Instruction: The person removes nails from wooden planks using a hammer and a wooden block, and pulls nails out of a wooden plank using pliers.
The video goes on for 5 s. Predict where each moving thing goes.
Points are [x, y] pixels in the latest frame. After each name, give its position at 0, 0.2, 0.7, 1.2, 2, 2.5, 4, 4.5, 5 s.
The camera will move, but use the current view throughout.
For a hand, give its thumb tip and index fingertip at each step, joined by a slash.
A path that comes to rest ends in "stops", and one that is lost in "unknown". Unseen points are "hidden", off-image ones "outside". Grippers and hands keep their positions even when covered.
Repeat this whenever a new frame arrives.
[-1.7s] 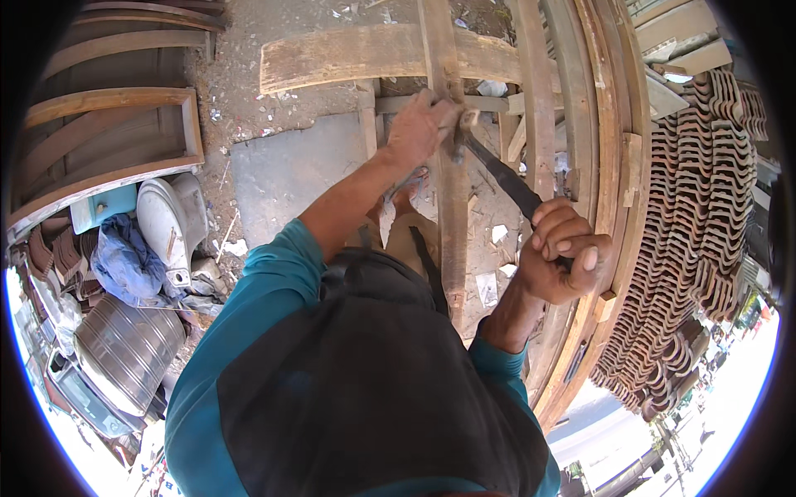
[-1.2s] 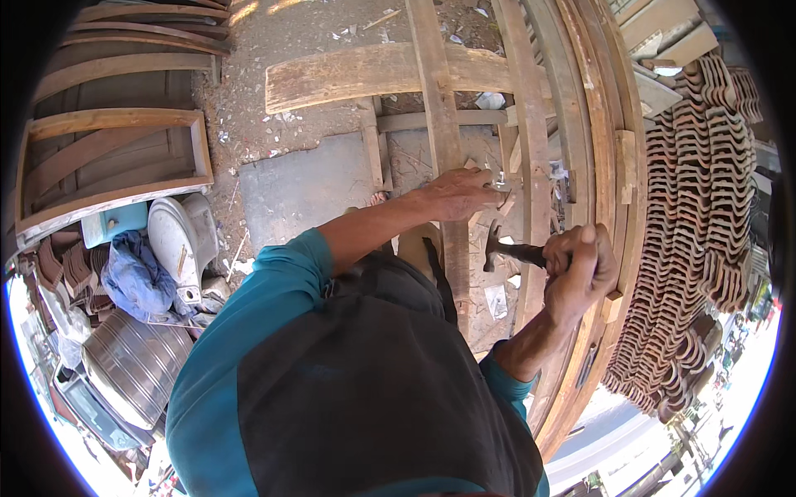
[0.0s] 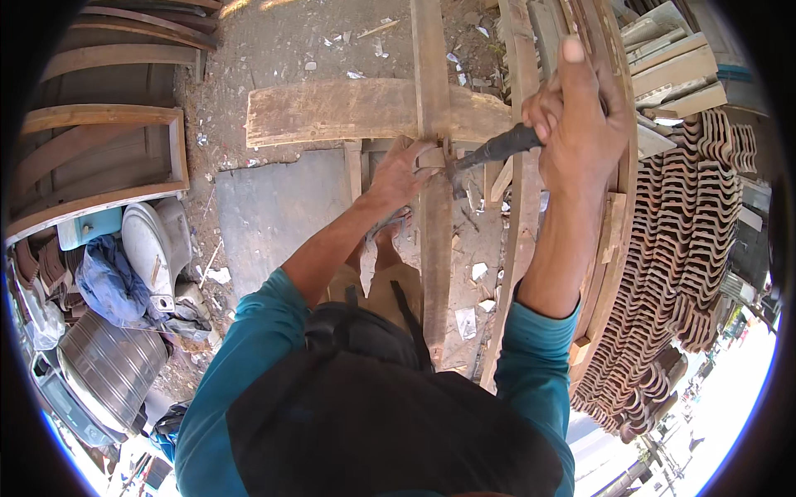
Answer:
claw hammer with black handle: [495, 149] [490, 105] [493, 115] [476, 225] [461, 385] [435, 461] [419, 457] [400, 489] [400, 480]
small wooden block: [432, 159] [433, 158] [434, 155] [439, 157] [456, 270] [471, 332] [517, 310] stops
long narrow wooden plank with white marks: [435, 267] [435, 267] [435, 267] [435, 267] [435, 267] [435, 267] [416, 367] [403, 364] [406, 370]
left hand: [432, 172]/[429, 143] [432, 174]/[430, 145] [435, 172]/[432, 145] [427, 177]/[426, 146] [443, 278]/[452, 279] [463, 345]/[458, 324] [414, 359]/[429, 336] [397, 343]/[416, 343] [400, 345]/[419, 346]
right hand: [568, 41]/[562, 91] outside outside/[548, 5] [518, 310]/[505, 314] [498, 473]/[481, 457] outside/[434, 496] [418, 488]/[415, 472] outside outside

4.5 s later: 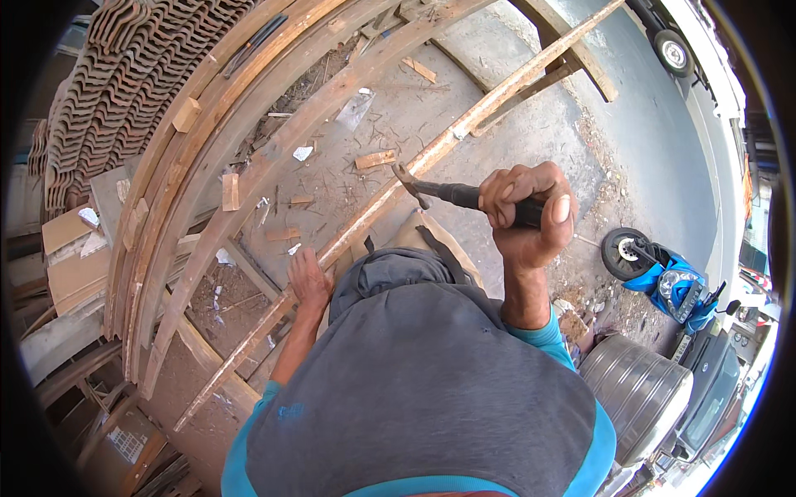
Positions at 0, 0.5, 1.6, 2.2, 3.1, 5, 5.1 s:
claw hammer with black handle: [458, 195] [463, 178] [317, 85] stops
metal pincer pliers: [255, 45] [255, 45] [255, 45] [265, 43] [464, 185] [497, 154] [485, 154]
long narrow wooden plank with white marks: [371, 214] [368, 214] [413, 140] [413, 140] [413, 140] [423, 158] [421, 154]
left hand: [334, 265]/[314, 257] [331, 264]/[311, 256] [276, 154]/[275, 136] [252, 71]/[243, 67] [429, 185]/[418, 202] [414, 188]/[399, 163] [412, 184]/[395, 160]
right hand: [560, 198]/[510, 198] [549, 141]/[513, 160] [379, 76]/[381, 101] [370, 250]/[364, 241] [468, 211]/[464, 173] [506, 163]/[489, 171] [484, 172]/[477, 183]

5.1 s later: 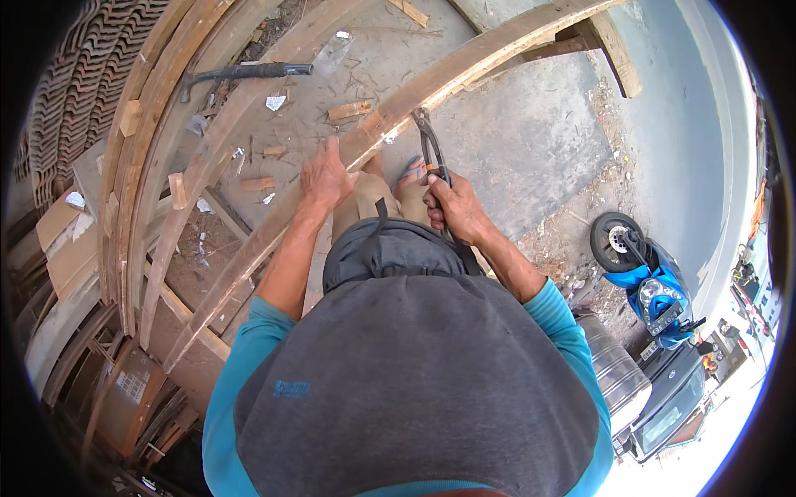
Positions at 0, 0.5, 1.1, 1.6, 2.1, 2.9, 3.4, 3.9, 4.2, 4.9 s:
metal pincer pliers: [433, 155] [461, 140] [486, 130] [494, 128] [444, 115] [464, 139] [483, 129] [455, 131] [441, 130] [459, 138]
long narrow wooden plank with white marks: [373, 132] [364, 123] [384, 134] [366, 130] [351, 116] [376, 136] [362, 129] [357, 122] [358, 123] [369, 129]
left hand: [354, 173]/[336, 146] [341, 164]/[330, 135] [353, 179]/[337, 149] [345, 180]/[324, 148] [327, 164]/[327, 141] [349, 176]/[332, 151] [346, 174]/[327, 150] [338, 171]/[321, 140] [337, 169]/[329, 137] [344, 171]/[330, 147]
right hand: [429, 177]/[421, 185] [460, 164]/[453, 160] [506, 146]/[482, 137] [474, 140]/[459, 148] [421, 145]/[421, 132] [472, 165]/[458, 153] [471, 145]/[466, 153] [434, 145]/[427, 152] [420, 149]/[422, 143] [456, 155]/[448, 153]

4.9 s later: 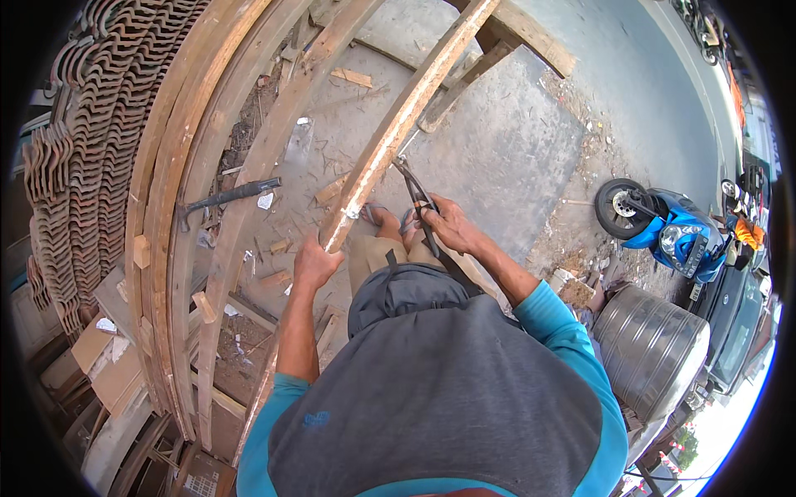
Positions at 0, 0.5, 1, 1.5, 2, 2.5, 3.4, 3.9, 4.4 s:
metal pincer pliers: [418, 196] [440, 180] [413, 181] [376, 188] [403, 167] [434, 158] [458, 155] [446, 156] [405, 155]
long narrow wooden plank with white marks: [348, 209] [348, 209] [337, 208] [325, 207] [346, 209] [347, 210] [356, 217] [346, 215] [331, 208]
left hand: [338, 254]/[320, 237] [341, 251]/[320, 237] [336, 253]/[307, 227] [322, 249]/[318, 229] [333, 253]/[323, 236] [338, 252]/[323, 234] [346, 260]/[326, 242] [330, 260]/[316, 244] [331, 254]/[315, 231]
right hand: [424, 209]/[419, 208] [443, 189]/[444, 194] [410, 199]/[410, 208] [389, 207]/[393, 195] [413, 184]/[411, 171] [442, 171]/[430, 165] [471, 157]/[458, 159] [440, 168]/[443, 182] [406, 183]/[411, 174]

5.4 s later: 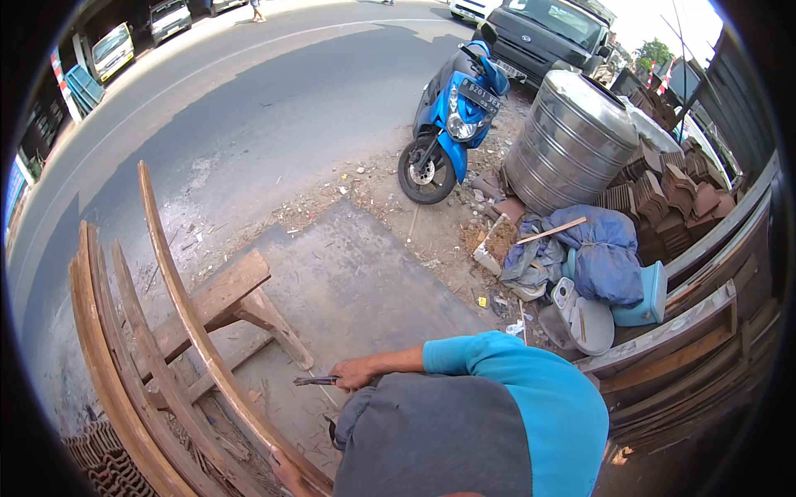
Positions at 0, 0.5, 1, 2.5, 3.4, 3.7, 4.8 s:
metal pincer pliers: [317, 380] [338, 364] [321, 388] [311, 404] [298, 392] stops
long narrow wooden plank with white marks: [255, 422] [272, 437] [297, 438] [292, 430] [296, 425] stops
left hand: [276, 446]/[273, 450] [270, 444]/[284, 439] [303, 431]/[297, 438] [309, 430]/[293, 438] stops
right hand: [339, 384]/[338, 385] [353, 375]/[352, 377] [337, 392]/[333, 389] [325, 411]/[324, 406] [304, 389]/[306, 389] stops

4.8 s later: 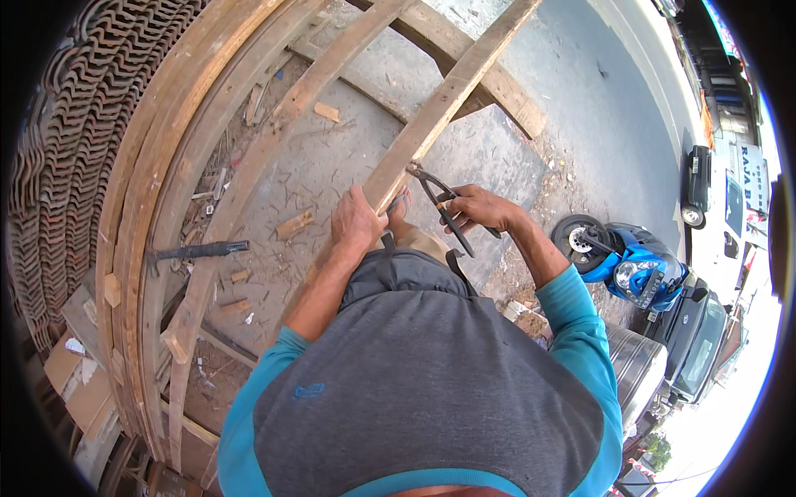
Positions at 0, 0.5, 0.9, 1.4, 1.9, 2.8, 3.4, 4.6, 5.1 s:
metal pincer pliers: [443, 200] [432, 202] [413, 194] [424, 202] [428, 205] [402, 206] [419, 219] [456, 189] [542, 183]
long narrow wooden plank with white marks: [377, 193] [371, 196] [369, 192] [349, 202] [358, 202] [354, 200] [357, 202] [338, 205] [314, 202]
left hand: [381, 215]/[359, 194] [379, 213]/[356, 193] [382, 215]/[353, 193] [358, 224]/[333, 202] [364, 225]/[338, 206] [362, 225]/[336, 202] [363, 222]/[343, 202] [348, 222]/[323, 204] [331, 230]/[284, 228]
right hand: [449, 204]/[439, 202] [427, 208]/[428, 222] [407, 211]/[410, 221] [429, 217]/[421, 214] [437, 210]/[426, 207] [401, 223]/[402, 215] [416, 230]/[410, 234] [454, 201]/[448, 205] [543, 192]/[533, 195]

